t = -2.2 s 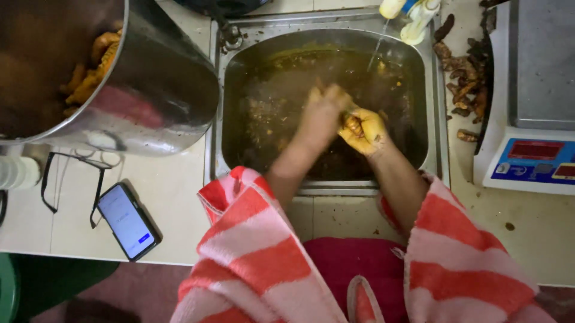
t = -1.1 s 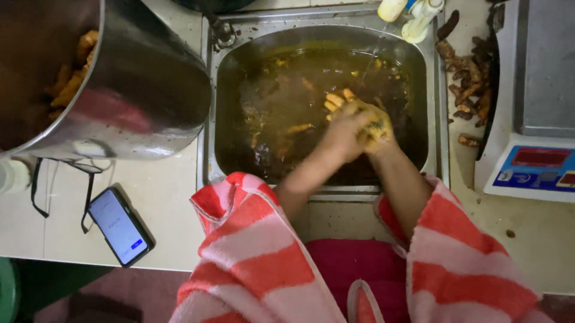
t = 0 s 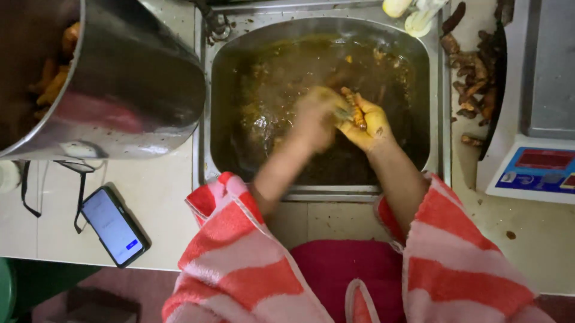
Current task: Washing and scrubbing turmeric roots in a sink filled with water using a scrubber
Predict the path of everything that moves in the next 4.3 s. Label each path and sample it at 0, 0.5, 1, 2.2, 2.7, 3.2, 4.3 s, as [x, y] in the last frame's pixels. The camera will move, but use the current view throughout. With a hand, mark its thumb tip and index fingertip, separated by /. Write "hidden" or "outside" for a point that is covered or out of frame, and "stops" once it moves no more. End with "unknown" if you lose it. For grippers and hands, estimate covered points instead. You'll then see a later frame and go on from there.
orange turmeric root: [357, 113] [358, 124] hidden hidden [357, 99] hidden [354, 107]
steel wool scrubber: [341, 113] [350, 116] [361, 130] [369, 129] [342, 121] [356, 117] [307, 101]
left hand: [337, 117]/[343, 108] [341, 120]/[355, 114] [342, 108]/[352, 110] [364, 125]/[369, 115] [338, 128]/[345, 114] [347, 112]/[352, 111] [307, 111]/[314, 101]
right hand: [354, 91]/[342, 91] [349, 97]/[335, 90] [346, 106]/[334, 94] [363, 81]/[350, 94] [372, 85]/[354, 93] [361, 90]/[349, 97] [366, 89]/[352, 93]

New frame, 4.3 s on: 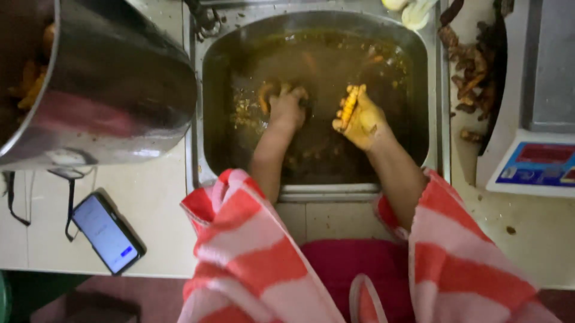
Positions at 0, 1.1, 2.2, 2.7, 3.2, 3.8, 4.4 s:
orange turmeric root: [349, 107] [342, 123] [346, 120] [354, 116] [349, 119] stops
steel wool scrubber: [301, 101] [336, 104] [345, 100] [305, 108] [348, 107] [362, 117] [347, 102]
left hand: [301, 112]/[308, 101] [326, 112]/[339, 103] [335, 107]/[344, 97] [308, 111]/[308, 103] [336, 115]/[351, 103] [347, 121]/[359, 101] [341, 109]/[349, 94]
right hand: [360, 89]/[347, 93] [342, 93]/[340, 105] [354, 93]/[350, 98] [360, 83]/[342, 99] [358, 82]/[341, 92] [364, 90]/[340, 87] [362, 76]/[336, 98]

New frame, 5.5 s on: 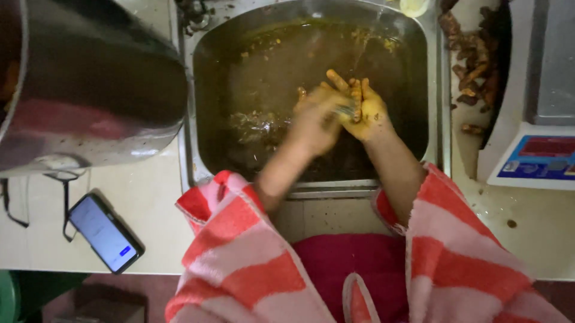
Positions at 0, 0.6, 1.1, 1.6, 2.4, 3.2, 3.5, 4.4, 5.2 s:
orange turmeric root: [356, 101] [359, 101] [362, 100] [354, 113] [349, 117] [352, 104] [357, 107] [370, 105] [373, 108]
steel wool scrubber: [344, 109] [362, 103] [285, 92] [352, 90] [349, 91] [332, 105] [323, 112] [330, 97] [365, 114]
left hand: [343, 117]/[347, 106] [353, 111]/[361, 99] [294, 113]/[292, 99] [346, 100]/[355, 85] [338, 101]/[345, 86] [327, 115]/[333, 103] [307, 114]/[316, 108] [319, 109]/[329, 97] [350, 119]/[361, 110]
right hand: [363, 77]/[350, 84] [365, 80]/[355, 84] [372, 73]/[353, 73] [356, 80]/[340, 79] [348, 73]/[344, 97] [366, 84]/[362, 84] [373, 82]/[372, 86] [405, 81]/[389, 93] [407, 72]/[398, 95]

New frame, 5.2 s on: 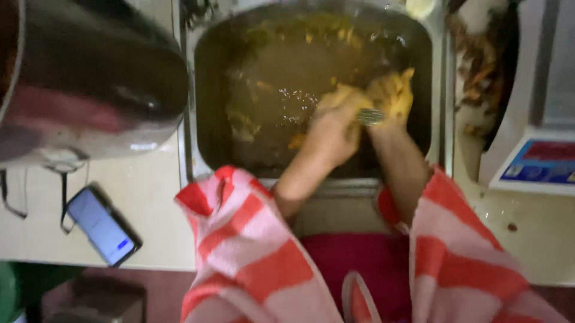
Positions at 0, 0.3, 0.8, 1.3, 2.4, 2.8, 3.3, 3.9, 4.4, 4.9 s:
orange turmeric root: [376, 110] [378, 112] [368, 117] [369, 108] [344, 113] [342, 118] [346, 111] [351, 103] [348, 109] [352, 115]
steel wool scrubber: [368, 117] [357, 114] [304, 100] [334, 116] [286, 90] [338, 88] hidden hidden [334, 95] [320, 95]
left hand: [353, 121]/[364, 113] [348, 122]/[358, 112] [295, 105]/[302, 93] [336, 122]/[342, 112] [295, 90]/[290, 75] [335, 98]/[336, 83] [346, 104]/[348, 92] [284, 108]/[283, 93] [330, 98]/[335, 89] [342, 102]/[347, 97]
right hand: [412, 75]/[402, 98] [413, 72]/[404, 96] [417, 76]/[393, 101] [423, 76]/[398, 100] [340, 86]/[327, 90] [344, 85]/[340, 107] [352, 88]/[334, 84] [361, 78]/[335, 73] [354, 87]/[341, 78] [349, 92]/[342, 91]

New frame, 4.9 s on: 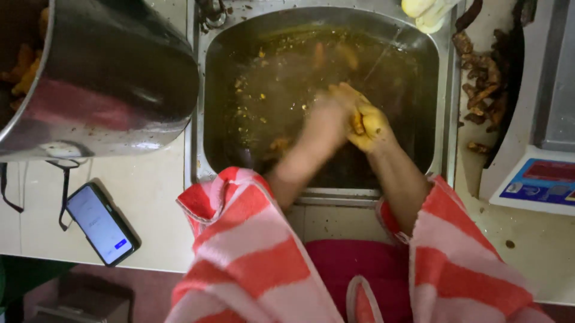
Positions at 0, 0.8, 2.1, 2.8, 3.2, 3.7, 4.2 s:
orange turmeric root: [357, 120] [360, 109] [351, 107] [359, 117] [356, 115] [359, 112] [363, 108]
steel wool scrubber: [326, 98] [304, 97] hidden hidden hidden [355, 117] [295, 92]
left hand: [348, 107]/[354, 103] [315, 105]/[307, 92] [334, 77]/[325, 58] [361, 105]/[352, 88] [356, 88]/[346, 83] [365, 117]/[362, 104] [306, 96]/[297, 85]
right hand: [355, 97]/[348, 96] [372, 91]/[353, 86] [381, 90]/[349, 85] [357, 88]/[350, 80] [352, 84]/[345, 75] [363, 91]/[354, 84] [369, 96]/[341, 86]

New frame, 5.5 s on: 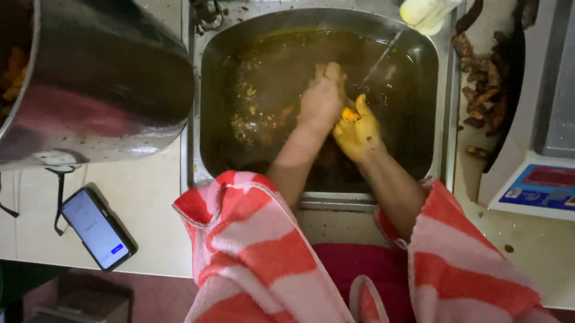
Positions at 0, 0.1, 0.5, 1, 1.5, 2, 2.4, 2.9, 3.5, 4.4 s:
orange turmeric root: [349, 115] [349, 114] [349, 110] [349, 105] [343, 111] [359, 107] [353, 109] [348, 111] [354, 113] [343, 119]
steel wool scrubber: hidden hidden hidden [287, 89] [336, 97] [282, 83] [361, 107] [324, 100] [288, 93] hidden
left hand: [352, 91]/[342, 80] [366, 112]/[357, 89] [372, 95]/[367, 89] [299, 97]/[283, 79] [344, 98]/[334, 87] [293, 94]/[278, 78] [356, 112]/[354, 91] [346, 95]/[336, 80] [297, 99]/[282, 88] [343, 80]/[330, 73]
right hand: [362, 94]/[353, 115] [364, 92]/[354, 113] [366, 92]/[348, 104] [349, 96]/[335, 92] [341, 91]/[326, 93] [366, 83]/[352, 87] [355, 90]/[341, 82] [343, 101]/[337, 110] [352, 92]/[339, 82] [348, 101]/[341, 111]

